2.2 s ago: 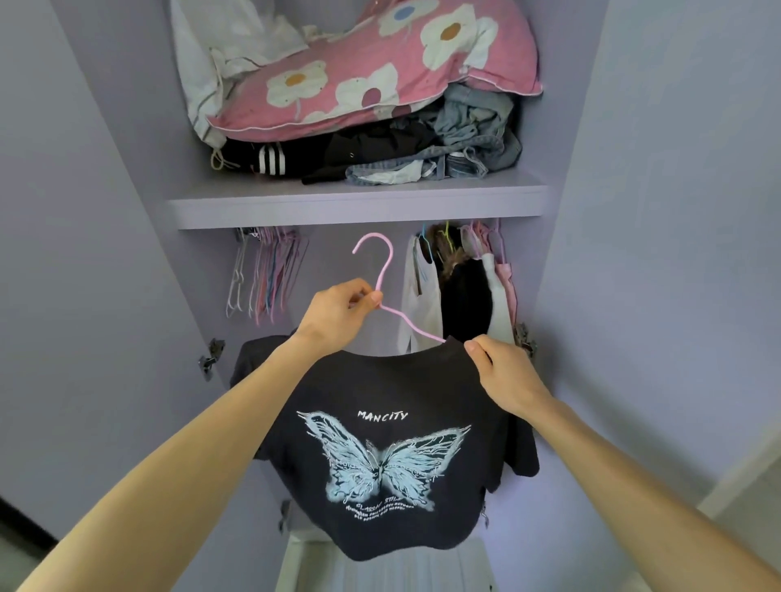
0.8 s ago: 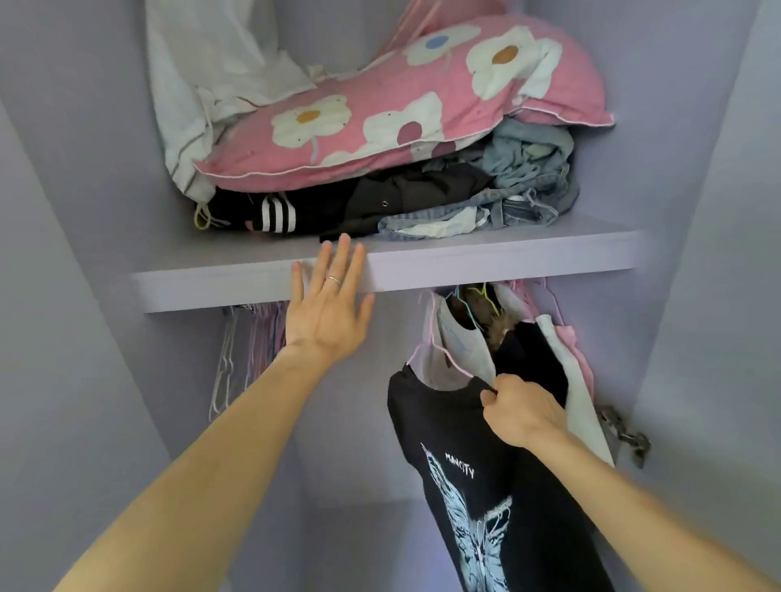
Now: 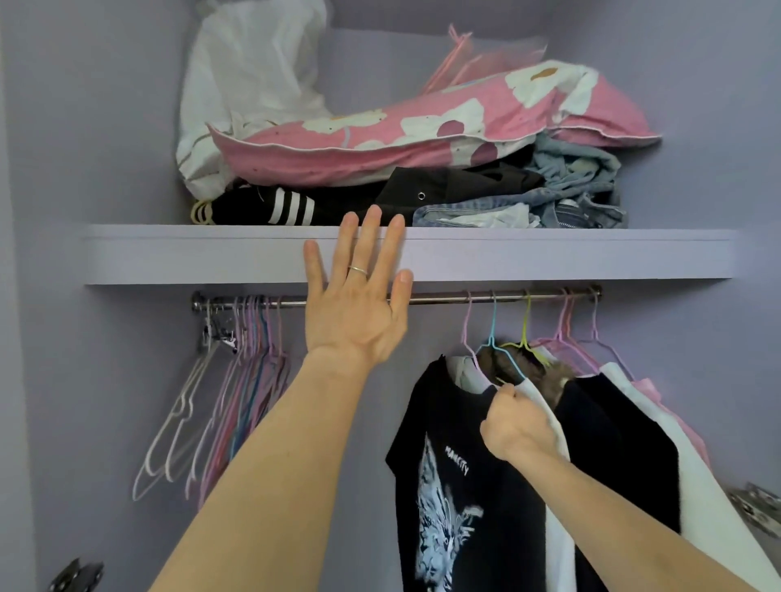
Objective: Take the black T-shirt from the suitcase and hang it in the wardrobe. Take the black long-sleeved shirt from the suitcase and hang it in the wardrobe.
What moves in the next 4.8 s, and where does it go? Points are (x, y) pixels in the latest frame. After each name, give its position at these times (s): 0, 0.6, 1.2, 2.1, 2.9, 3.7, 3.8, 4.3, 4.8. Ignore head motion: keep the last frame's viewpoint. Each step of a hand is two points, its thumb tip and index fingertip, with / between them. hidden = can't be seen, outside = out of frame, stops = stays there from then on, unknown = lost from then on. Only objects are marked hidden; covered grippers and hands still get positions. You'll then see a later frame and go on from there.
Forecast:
black butterfly-print T-shirt: (464, 494) (508, 500) (502, 467) stops
lilac-pink hanger: (466, 345) (481, 344) (506, 336) (571, 317) stops
left hand: (399, 268)/(391, 212) (399, 272)/(390, 217) (408, 326)/(403, 220) unknown
right hand: (492, 413)/(508, 396) (517, 419)/(515, 413) (599, 409)/(595, 407) unknown

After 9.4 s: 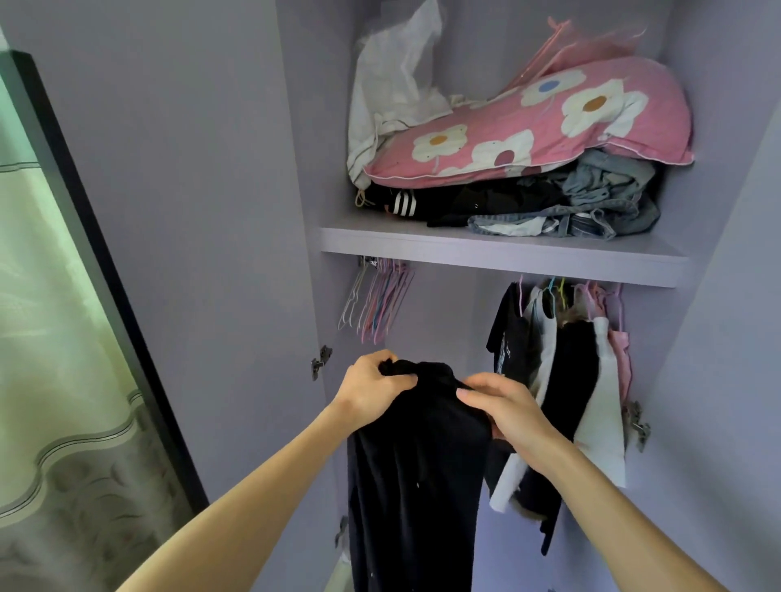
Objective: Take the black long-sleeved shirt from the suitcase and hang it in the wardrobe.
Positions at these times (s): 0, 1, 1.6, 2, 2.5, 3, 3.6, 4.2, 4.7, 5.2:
black long-sleeved shirt: (417, 476) (281, 378) (278, 392) (279, 392) (362, 447) (458, 564) (461, 545) (501, 543) (474, 493) (475, 479)
light pink wire hanger: hidden hidden (387, 280) (396, 281) (428, 331) (538, 456) (612, 479) (567, 440) (602, 397) (603, 427)
left hand: (417, 377)/(398, 381) (285, 307)/(286, 271) (284, 311)/(286, 279) (279, 318)/(275, 300) (388, 378)/(378, 400) (472, 439)/(475, 453) (521, 461)/(501, 474) (515, 433)/(517, 446) (417, 417)/(441, 426) (426, 370)/(425, 379)
right hand: (458, 392)/(453, 390) (376, 319)/(394, 310) (400, 301)/(406, 311) (413, 310)/(412, 327) (477, 388)/(500, 419) (539, 499)/(518, 535) (580, 450)/(580, 487) (540, 438)/(554, 447) (579, 395)/(587, 408) (598, 441)/(598, 440)

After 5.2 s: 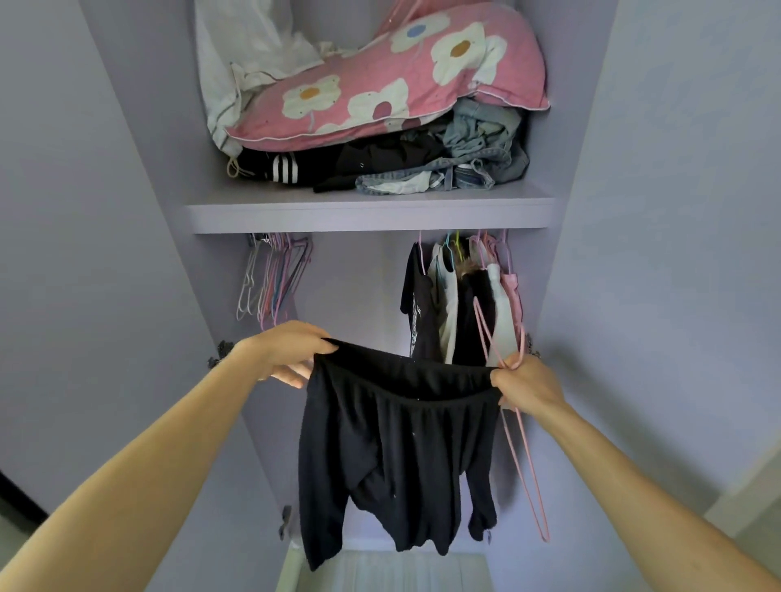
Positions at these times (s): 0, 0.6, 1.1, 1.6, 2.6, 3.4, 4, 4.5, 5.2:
black long-sleeved shirt: (397, 446) (425, 470) (414, 454) (382, 431) (406, 430) (404, 433) (407, 444) (405, 438) (381, 363)
light pink wire hanger: (506, 369) (516, 370) (520, 367) (562, 336) (423, 286) (421, 270) (395, 299) (394, 302) (371, 280)
left hand: (334, 347)/(335, 356) (349, 364)/(373, 359) (374, 339)/(376, 349) (390, 320)/(398, 324) (352, 291)/(356, 300) (386, 285)/(383, 295) (403, 293)/(402, 306) (402, 291)/(399, 308) (330, 226)/(322, 188)
right hand: (503, 382)/(503, 381) (506, 386)/(506, 377) (498, 379)/(501, 377) (547, 308)/(557, 327) (404, 275)/(429, 294) (407, 235)/(418, 274) (474, 309)/(472, 335) (468, 335)/(469, 353) (419, 314)/(415, 323)

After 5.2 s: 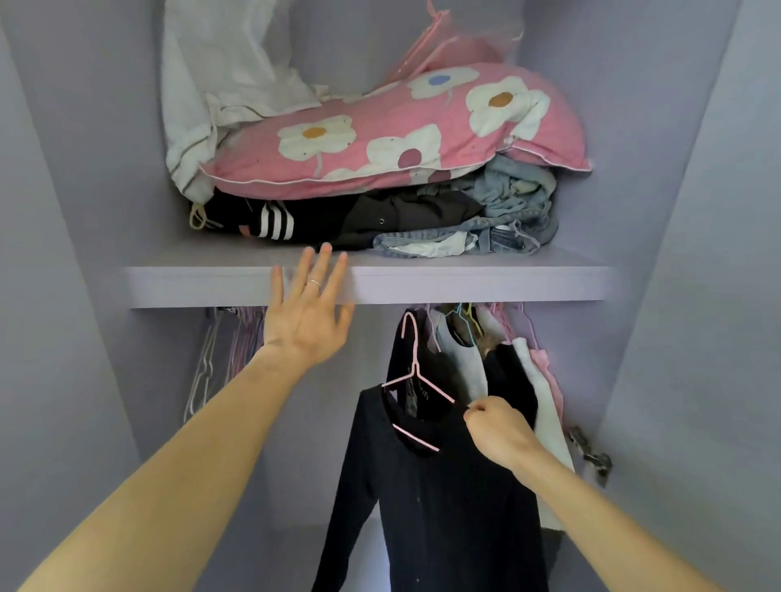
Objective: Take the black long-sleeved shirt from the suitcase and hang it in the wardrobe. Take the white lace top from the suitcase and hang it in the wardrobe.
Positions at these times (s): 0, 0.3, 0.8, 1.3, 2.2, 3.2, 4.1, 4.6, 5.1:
black long-sleeved shirt: (445, 500) (410, 430) (391, 402) (415, 406) (434, 399) stops
light pink wire hanger: (415, 373) (402, 318) (413, 294) (430, 293) (414, 302) stops
left hand: (349, 298)/(339, 249) (343, 286)/(339, 249) (337, 288)/(331, 253) (337, 289)/(332, 254) (401, 440)/(406, 373) outside outside outside outside
right hand: (473, 413)/(471, 427) (425, 375)/(418, 371) (414, 352)/(416, 350) (425, 356)/(429, 355) (538, 490)/(529, 459) unknown

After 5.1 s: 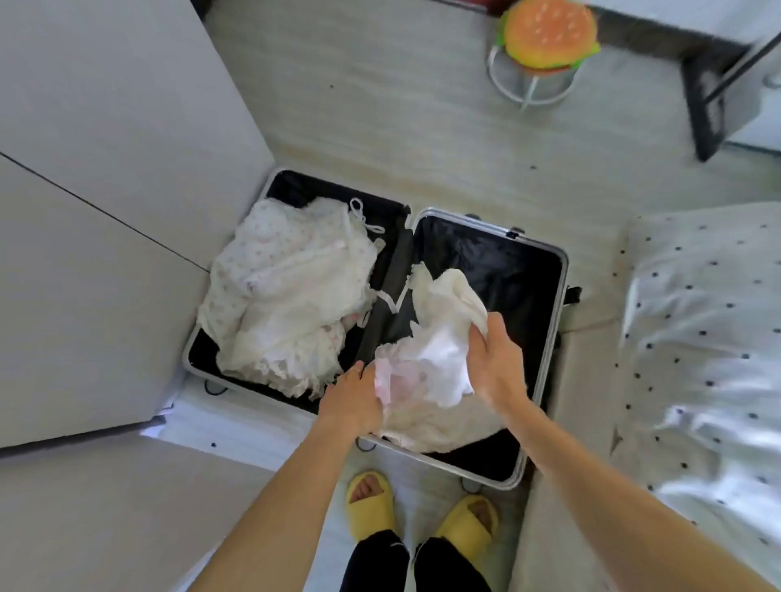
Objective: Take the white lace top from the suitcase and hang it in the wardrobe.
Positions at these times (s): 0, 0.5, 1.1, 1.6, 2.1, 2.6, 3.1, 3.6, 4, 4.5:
white lace top: (439, 342) outside hidden hidden hidden hidden hidden hidden hidden hidden

